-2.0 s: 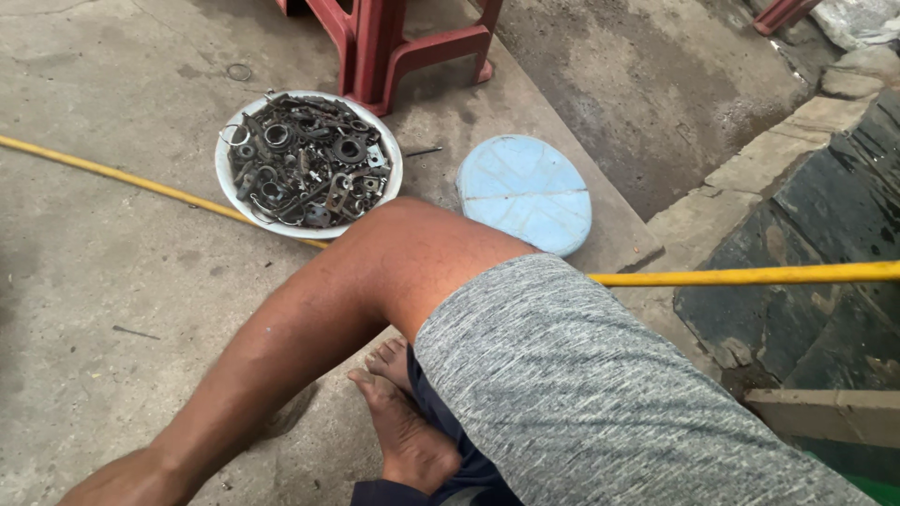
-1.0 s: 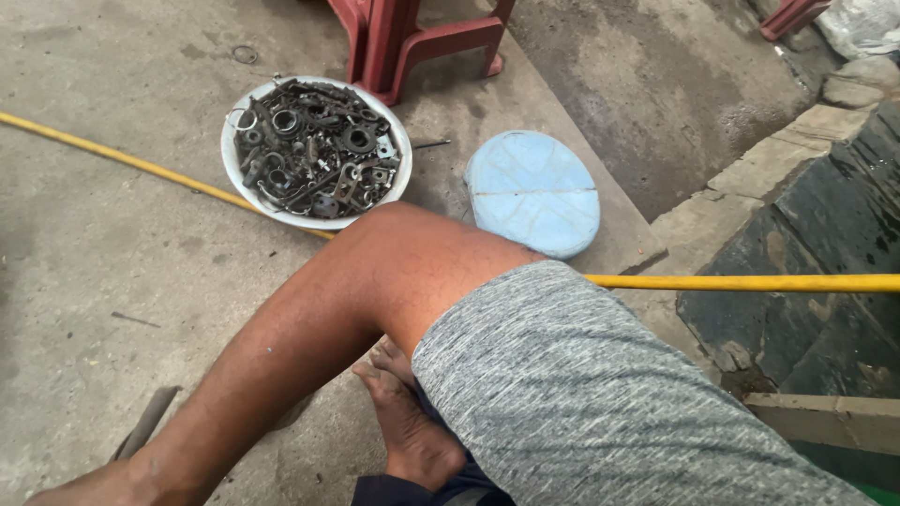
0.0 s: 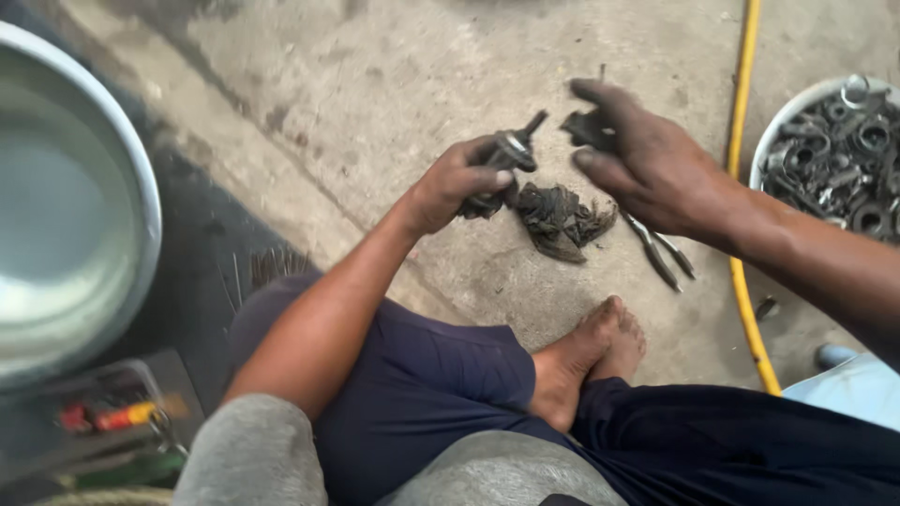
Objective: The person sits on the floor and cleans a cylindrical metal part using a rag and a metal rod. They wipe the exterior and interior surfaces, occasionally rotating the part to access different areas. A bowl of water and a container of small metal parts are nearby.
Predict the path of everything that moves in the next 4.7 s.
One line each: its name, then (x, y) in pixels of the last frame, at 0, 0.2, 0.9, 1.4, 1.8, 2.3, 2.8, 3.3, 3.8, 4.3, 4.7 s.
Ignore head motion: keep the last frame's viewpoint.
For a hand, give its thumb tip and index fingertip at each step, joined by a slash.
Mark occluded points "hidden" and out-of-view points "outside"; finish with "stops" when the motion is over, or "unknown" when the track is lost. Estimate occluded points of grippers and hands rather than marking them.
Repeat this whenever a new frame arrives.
cylindrical metal bicycle hub: (499, 169) (494, 176) (514, 152) (527, 165) (528, 169) (529, 166) (534, 173) (541, 188) (542, 190) (549, 176) (551, 173)
dark flat metal rod: (588, 129) (539, 149) (579, 153) (552, 194) (559, 180) (564, 174) (567, 186) (565, 182) (567, 177) (570, 173) (572, 169)
left hand: (505, 182)/(525, 153) (499, 194)/(517, 164) (540, 178)/(537, 157) (548, 181)/(543, 163) (552, 186)/(547, 169) (552, 184)/(547, 172) (557, 192)/(555, 175) (559, 203)/(561, 178) (549, 187)/(553, 161) (547, 180)/(550, 155) (547, 178)/(551, 154)
right hand: (567, 162)/(561, 94) (556, 172)/(540, 123) (578, 179)/(565, 152) (570, 214)/(543, 197) (579, 208)/(553, 186) (581, 209)/(558, 184) (586, 210)/(558, 192) (574, 197)/(554, 161) (565, 204)/(549, 168) (577, 200)/(557, 158) (575, 185)/(559, 155)

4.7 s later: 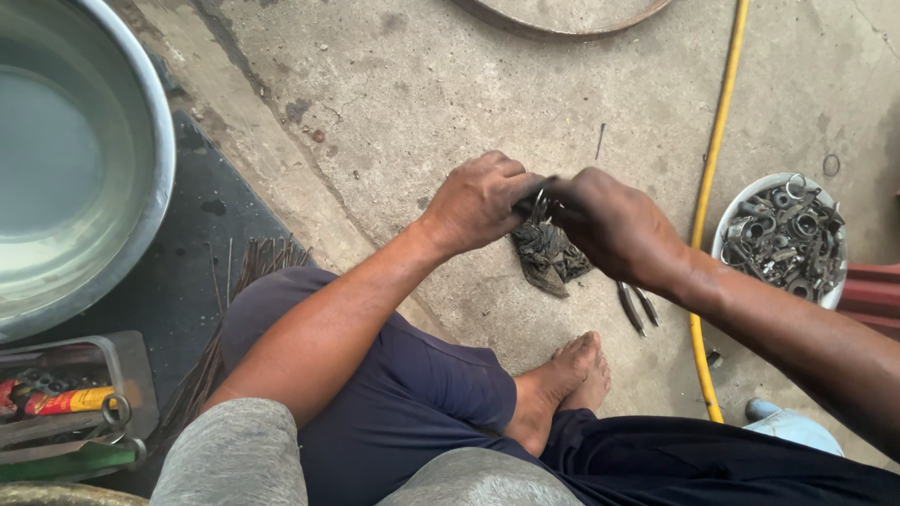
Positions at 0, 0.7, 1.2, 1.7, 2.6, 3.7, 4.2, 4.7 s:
cylindrical metal bicycle hub: (536, 204) (533, 202) (525, 195) (531, 184) (529, 177) (533, 171) (533, 167) (524, 166)
dark flat metal rod: (560, 205) hidden hidden hidden hidden (622, 216) (632, 224) (632, 227)
left hand: (530, 208)/(539, 187) (523, 208)/(529, 188) (518, 209)/(519, 183) (524, 205)/(520, 186) (518, 193)/(510, 186) (528, 179)/(525, 166) (525, 178)/(520, 164) (509, 187)/(510, 172)
right hand: (560, 220)/(550, 190) (566, 227)/(548, 197) (564, 211)/(546, 181) (556, 223)/(544, 191) (553, 188)/(549, 177) (557, 181)/(552, 168) (556, 179)/(551, 163) (548, 169)/(539, 148)

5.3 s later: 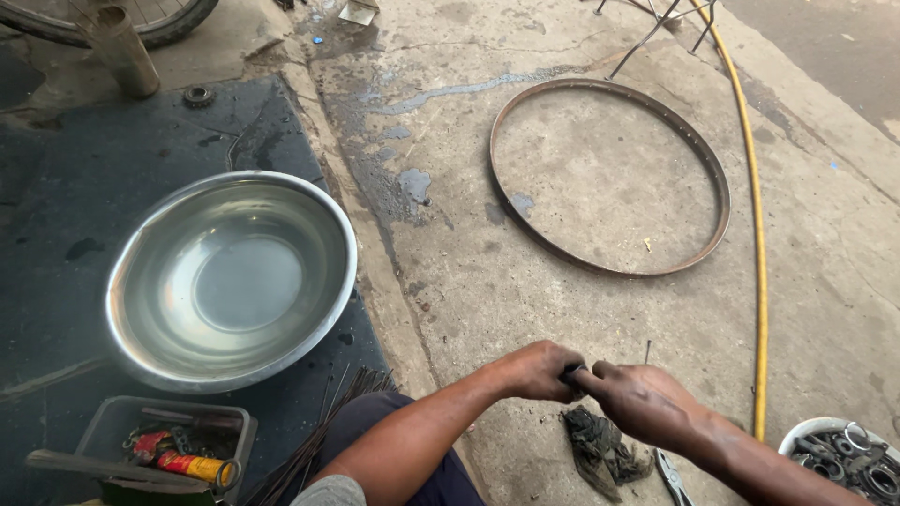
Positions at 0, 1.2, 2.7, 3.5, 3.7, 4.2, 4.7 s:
cylindrical metal bicycle hub: (572, 375) (573, 366) (544, 327) (508, 318) stops
dark flat metal rod: hidden (668, 424) (624, 399) (621, 387) (615, 387) (597, 383) (611, 402)
left hand: (570, 394)/(569, 387) (572, 378)/(570, 368) (523, 295)/(559, 296) (477, 286)/(526, 292) (473, 283)/(521, 296) (475, 281)/(514, 306) (476, 282)/(513, 307)
right hand: (598, 394)/(588, 389) (600, 371)/(592, 372) (575, 340)/(578, 312) (571, 337)/(566, 324) (552, 342)/(548, 329) (549, 332)/(546, 321) (539, 348)/(538, 329)

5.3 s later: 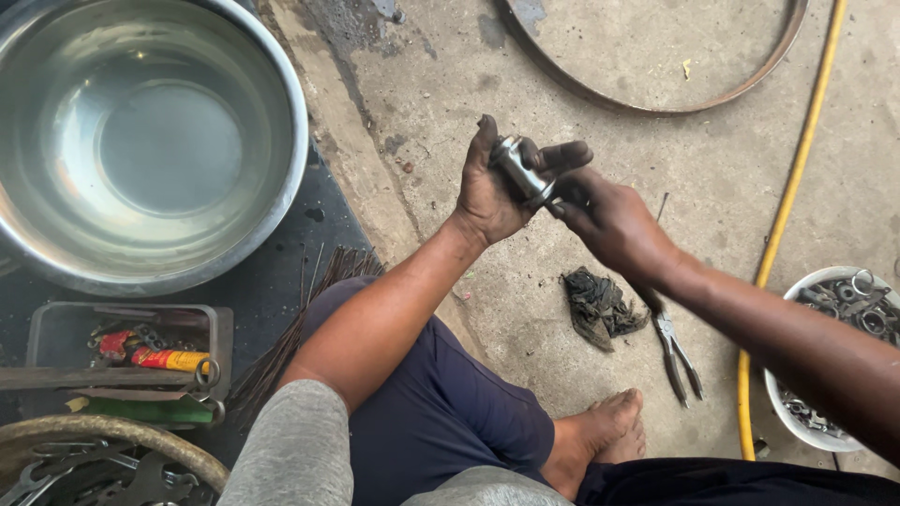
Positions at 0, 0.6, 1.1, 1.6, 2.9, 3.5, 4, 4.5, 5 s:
cylindrical metal bicycle hub: (522, 173) (558, 173) (537, 177) (537, 186) (564, 204) (552, 195) (547, 183) (524, 189) (519, 181)
dark flat metal rod: (638, 287) (672, 289) hidden hidden (675, 318) (671, 287) (667, 257) (638, 257) (569, 203)
left hand: (483, 119)/(527, 161) (524, 138)/(561, 131) (502, 123)/(533, 152) (509, 131)/(540, 171) (537, 157)/(559, 197) (525, 139)/(558, 181) (510, 130)/(546, 173) (496, 120)/(531, 176) (495, 122)/(524, 168)
right hand: (556, 212)/(556, 195) (587, 197)/(582, 184) (574, 198)/(572, 181) (587, 209)/(576, 192) (596, 231)/(592, 220) (598, 220)/(587, 199) (598, 214)/(596, 180) (593, 200)/(576, 173) (573, 215)/(563, 197)

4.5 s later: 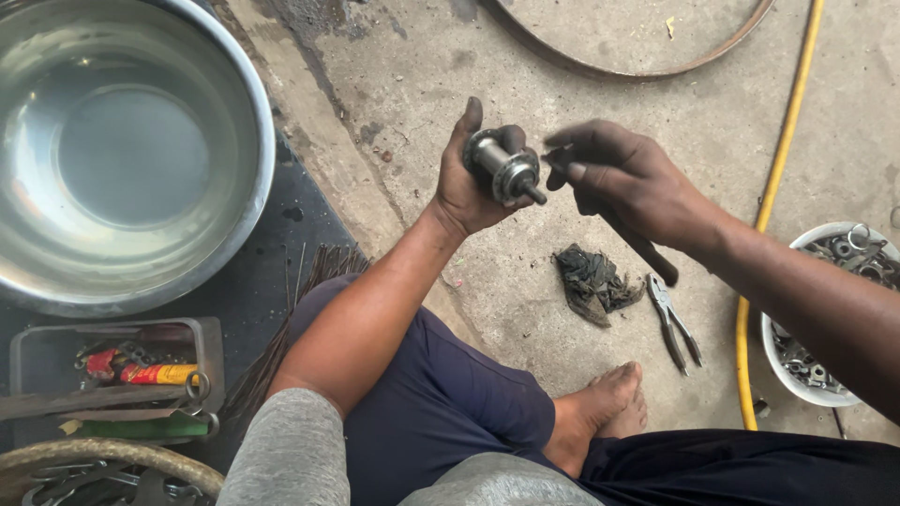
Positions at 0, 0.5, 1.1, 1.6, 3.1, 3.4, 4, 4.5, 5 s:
dark flat metal rod: (623, 228) (549, 177) (547, 171) (554, 169) (647, 151) (659, 148) (695, 93) (714, 51) (562, 142)
left hand: (468, 96)/(508, 152) (467, 98)/(500, 144) (469, 99)/(500, 147) (487, 106)/(510, 158) stops
right hand: (572, 172)/(555, 145) (554, 189)/(543, 172) (556, 183)/(556, 167) (554, 186)/(558, 171) (572, 165)/(556, 155) (570, 163)/(549, 158) (581, 150)/(545, 154) (604, 124)/(563, 127) (580, 177)/(569, 150)

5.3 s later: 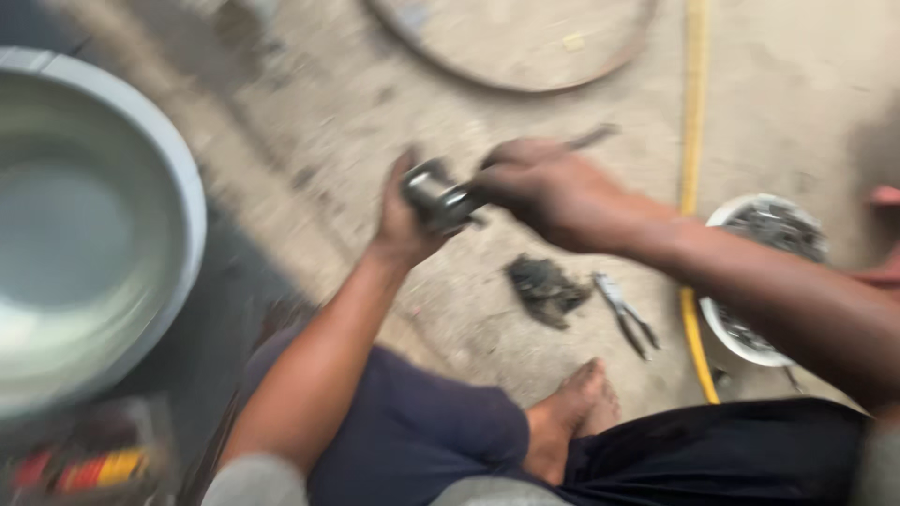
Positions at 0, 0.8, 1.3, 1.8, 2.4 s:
cylindrical metal bicycle hub: (437, 197) (439, 195) (444, 176) (460, 213) (774, 403)
dark flat metal rod: (555, 155) (594, 155) (641, 192) (721, 236) outside
left hand: (402, 147)/(440, 171) (413, 136)/(450, 175) (413, 108)/(449, 165) (416, 161)/(462, 195) (598, 396)/(812, 352)
right hand: (497, 204)/(473, 193) (527, 182)/(508, 180) (575, 201)/(558, 190) (635, 253)/(612, 228) outside/(891, 301)

